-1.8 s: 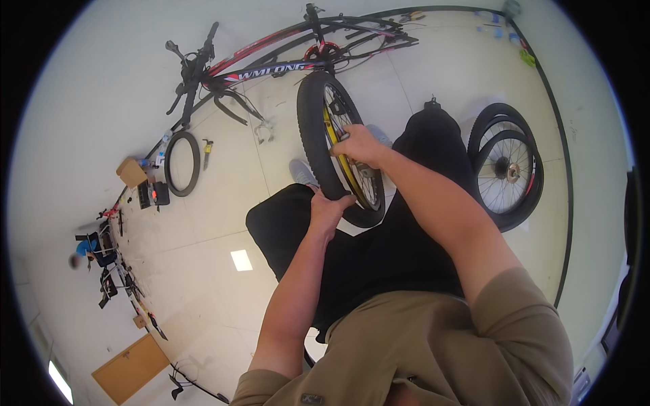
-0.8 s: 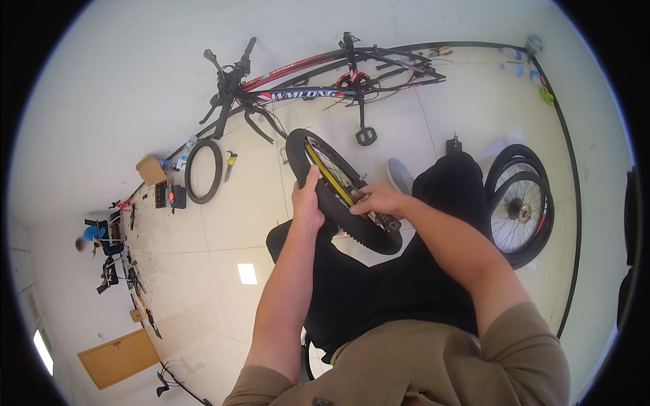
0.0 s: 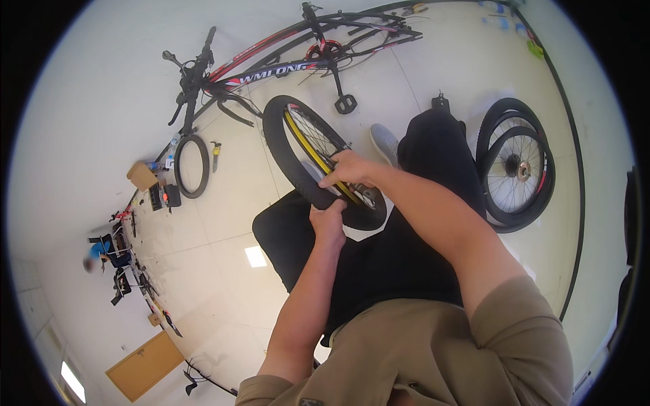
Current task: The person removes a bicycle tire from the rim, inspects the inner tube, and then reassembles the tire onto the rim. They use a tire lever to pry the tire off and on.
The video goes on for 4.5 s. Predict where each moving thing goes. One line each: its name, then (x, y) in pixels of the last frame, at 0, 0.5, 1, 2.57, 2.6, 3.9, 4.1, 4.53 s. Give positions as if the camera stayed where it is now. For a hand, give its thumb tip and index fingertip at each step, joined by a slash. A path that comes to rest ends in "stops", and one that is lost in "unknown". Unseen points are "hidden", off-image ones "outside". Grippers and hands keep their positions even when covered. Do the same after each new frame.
black knobby bicycle tire: (316, 165) (310, 173) (309, 172) (309, 173) (308, 172) (310, 167) (309, 167) (302, 169)
spoked wheel with yellow rim tape: (331, 160) (325, 164) (323, 162) (323, 163) (323, 163) (326, 159) (323, 158) (317, 161)
metal tire lever tool: (336, 160) (334, 172) (333, 172) (328, 162) (328, 162) (331, 167) (327, 160) (327, 173)
left hand: (345, 202)/(334, 192) (312, 188)/(306, 180) (314, 171)/(299, 168) (335, 194)/(323, 183) (335, 194)/(323, 183) (344, 188)/(330, 186) (332, 185)/(320, 183) (314, 187)/(307, 181)

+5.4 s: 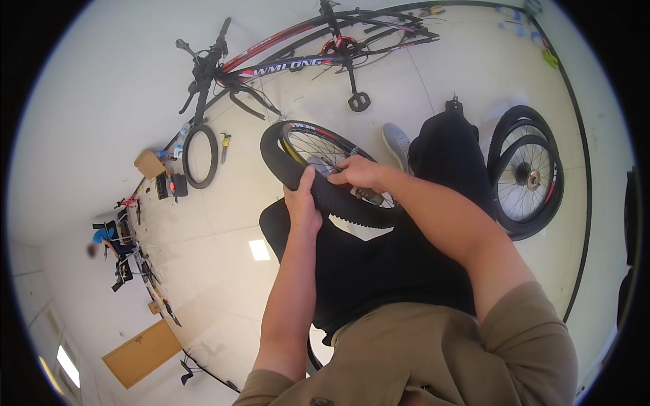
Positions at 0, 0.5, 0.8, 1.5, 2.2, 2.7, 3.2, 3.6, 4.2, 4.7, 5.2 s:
black knobby bicycle tire: (322, 180) (322, 178) (325, 173) (328, 168) stops
left hand: (311, 169)/(301, 165) (331, 188)/(320, 179) (334, 191)/(326, 178) (342, 190)/(336, 177) (316, 164)/(307, 157) (319, 167)/(311, 161) (346, 194)/(318, 188) (347, 191)/(334, 189) (325, 177)/(318, 168) (338, 184)/(327, 175) (338, 185)/(326, 174)

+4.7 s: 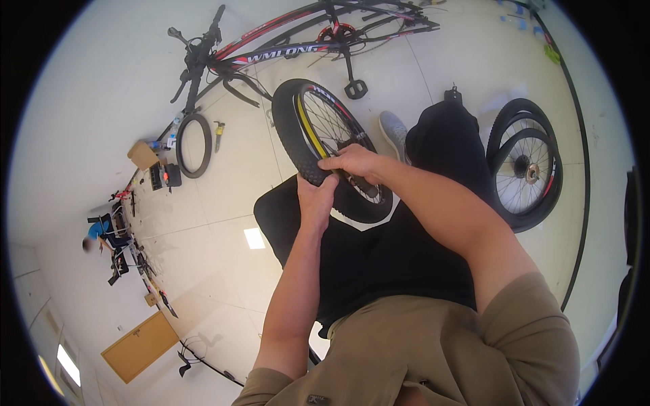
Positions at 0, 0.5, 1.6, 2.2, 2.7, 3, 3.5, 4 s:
metal tire lever tool: (334, 152) (334, 153) (332, 147) (331, 147) (331, 150) (334, 151) (333, 144) (337, 138)
left hand: (333, 174)/(321, 163) (333, 174)/(320, 163) (336, 176)/(320, 165) (339, 175)/(312, 164) (332, 168)/(308, 154) (336, 172)/(298, 165) (339, 173)/(314, 168) (320, 154)/(308, 152)
right hand: (320, 166)/(328, 170) (318, 166)/(329, 168) (321, 161)/(324, 162) (320, 163)/(324, 160) (318, 160)/(322, 164) (319, 162)/(322, 166) (320, 157)/(325, 158) (323, 147)/(328, 148)

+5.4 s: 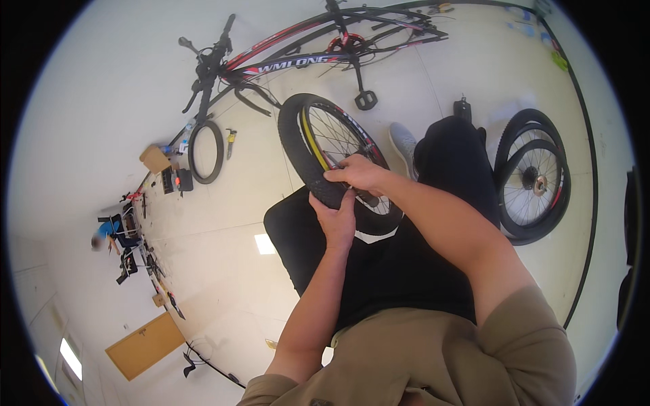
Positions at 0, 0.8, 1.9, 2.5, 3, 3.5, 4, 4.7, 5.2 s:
black knobby bicycle tire: (331, 167) (329, 166) (332, 165) (332, 162) (329, 159) (340, 164) (344, 164) (338, 159) (334, 160)
spoked wheel with yellow rim tape: (347, 158) (345, 158) (349, 158) (349, 156) (346, 153) (355, 159) (358, 151) (354, 148) (346, 150)
metal tire lever tool: (339, 165) (346, 155) (343, 157) (341, 157) (350, 150) (355, 166) hidden hidden (359, 178)
left hand: (350, 191)/(320, 183) (342, 188)/(320, 178) (349, 186)/(321, 170) (360, 202)/(337, 190) (350, 197)/(330, 183) (360, 195)/(340, 181) (374, 194)/(347, 183) (351, 176)/(336, 164) (341, 177)/(328, 165)
right hand: (326, 177)/(330, 179) (332, 160)/(340, 167) (330, 165)/(332, 170) (324, 166)/(330, 172) (335, 155)/(345, 161) (345, 174)/(349, 179) (351, 168)/(352, 170) (356, 174)/(362, 175) (349, 196)/(356, 172)

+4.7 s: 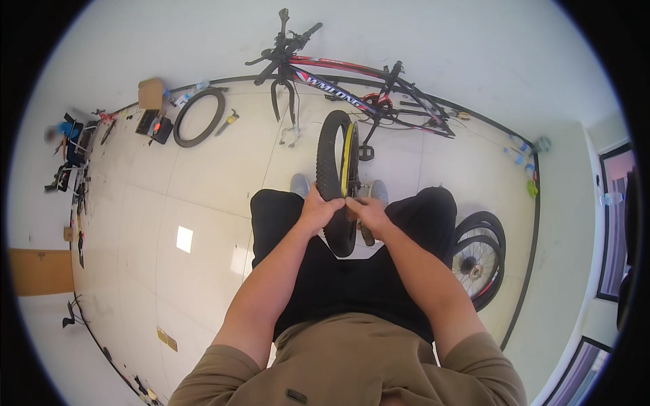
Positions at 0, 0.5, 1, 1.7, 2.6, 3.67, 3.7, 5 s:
spoked wheel with yellow rim tape: (353, 181) (349, 178) (356, 182) (358, 180) (358, 184) (377, 181) (379, 181) (424, 169)
metal tire lever tool: hidden (346, 206) (368, 187) (365, 189) (362, 201) (406, 171) (410, 170) (447, 144)
left hand: (341, 201)/(331, 186) (337, 196)/(328, 182) (352, 214)/(344, 191) (350, 209)/(342, 196) (349, 210)/(334, 192) (336, 197)/(328, 195) stops
right hand: (345, 201)/(346, 205) (333, 215)/(344, 200) (355, 189)/(357, 182) (356, 196)/(354, 183) (350, 204)/(349, 203) (387, 171)/(390, 168) (390, 169)/(393, 165) (433, 140)/(433, 144)

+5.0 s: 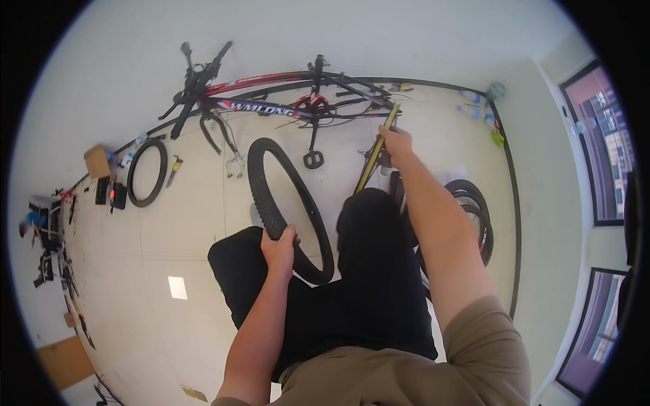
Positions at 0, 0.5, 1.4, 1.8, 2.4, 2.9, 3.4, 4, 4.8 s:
black knobby bicycle tire: (290, 211) (290, 207) (288, 207) (280, 204) (286, 211) (286, 210) (285, 211) (284, 225) (284, 225)
spoked wheel with yellow rim tape: (376, 160) (384, 164) (361, 173) (396, 159) (418, 182) (415, 190) (413, 192) (422, 150) (123, 287)
metal tire lever tool: (393, 127) hidden hidden hidden hidden hidden hidden hidden (199, 277)
left hand: (291, 225)/(286, 225) (285, 222)/(279, 221) (282, 216)/(275, 214) (272, 210)/(258, 208) (276, 215)/(273, 213) (264, 205)/(278, 202) (270, 210)/(281, 209) (293, 224)/(268, 202) (75, 307)/(77, 289)
right hand: (378, 128)/(378, 132) (383, 183)/(391, 180) (383, 193)/(383, 189) (409, 186)/(413, 182) (435, 219)/(439, 213) (429, 218)/(432, 211) (427, 220)/(430, 215) (468, 215)/(474, 204) (194, 279)/(171, 259)

